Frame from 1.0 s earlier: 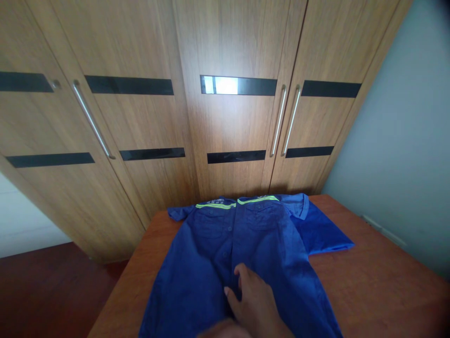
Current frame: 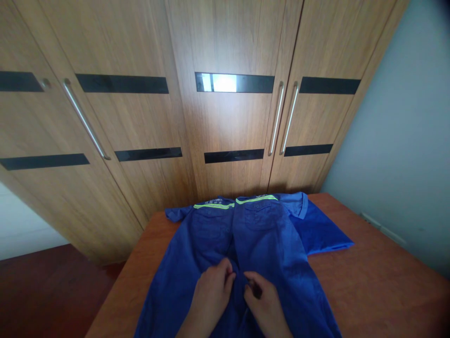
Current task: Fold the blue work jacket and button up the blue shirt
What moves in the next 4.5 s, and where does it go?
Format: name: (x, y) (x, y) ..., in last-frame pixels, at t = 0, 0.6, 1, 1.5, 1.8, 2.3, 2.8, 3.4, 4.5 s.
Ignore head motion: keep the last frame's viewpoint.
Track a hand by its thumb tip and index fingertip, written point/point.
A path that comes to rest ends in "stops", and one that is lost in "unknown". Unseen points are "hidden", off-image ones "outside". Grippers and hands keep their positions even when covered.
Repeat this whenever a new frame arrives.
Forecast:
left hand: (229, 275)/(232, 278) (227, 277)/(232, 275) (234, 278)/(238, 278) (234, 292)/(234, 293) (220, 297)/(226, 296) (234, 281)/(237, 284) (235, 276)/(235, 281) (236, 278)/(239, 282) (232, 282)/(238, 283)
right hand: (246, 287)/(240, 277) (247, 279)/(242, 275) (245, 281)/(240, 275) (245, 282)/(241, 276) (244, 284)/(239, 287) (246, 282)/(242, 280) (245, 281)/(242, 279) (244, 279)/(240, 275) (239, 302)/(230, 275)

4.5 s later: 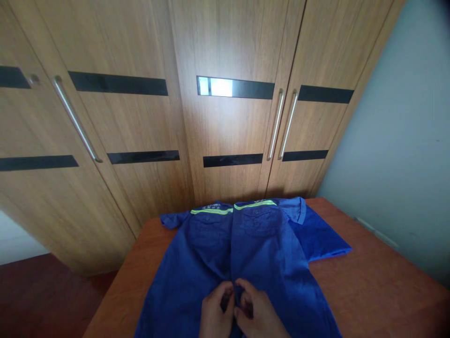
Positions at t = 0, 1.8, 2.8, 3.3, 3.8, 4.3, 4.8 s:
blue short-sleeved work shirt with reflective stripes: (234, 268) (234, 261) (236, 259) (238, 256) (236, 254) stops
left hand: (234, 294)/(240, 295) (229, 296)/(231, 308) (224, 253)/(226, 255) (236, 246)/(237, 246) (235, 251)/(235, 249) stops
right hand: (240, 315)/(231, 286) (244, 285)/(245, 294) (245, 257)/(240, 252) (247, 250)/(242, 247) (239, 252)/(236, 248) (238, 256)/(231, 252) (241, 251)/(234, 249)

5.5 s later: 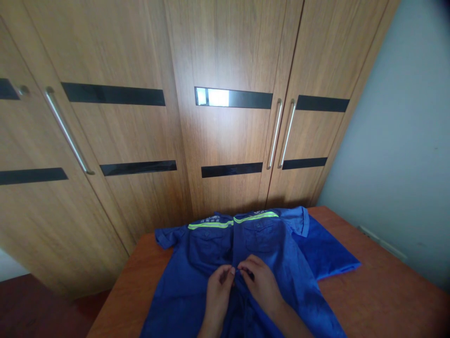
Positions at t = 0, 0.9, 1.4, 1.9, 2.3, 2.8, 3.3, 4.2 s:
blue short-sleeved work shirt with reflective stripes: (236, 275) (235, 276) (235, 277) (235, 277) (236, 275) (236, 269) (235, 266) (235, 265)
left hand: (237, 269)/(237, 272) (235, 268)/(235, 269) (236, 268)/(235, 269) (239, 275)/(236, 271) (222, 291)/(231, 289) (224, 252)/(230, 252) (225, 236)/(225, 237) (236, 245)/(235, 244)
right hand: (245, 271)/(237, 272) (244, 268)/(237, 272) (244, 268)/(236, 274) (241, 266)/(238, 270) (241, 273)/(238, 277) (243, 260)/(241, 266) (241, 247)/(239, 242) (237, 246)/(235, 240)

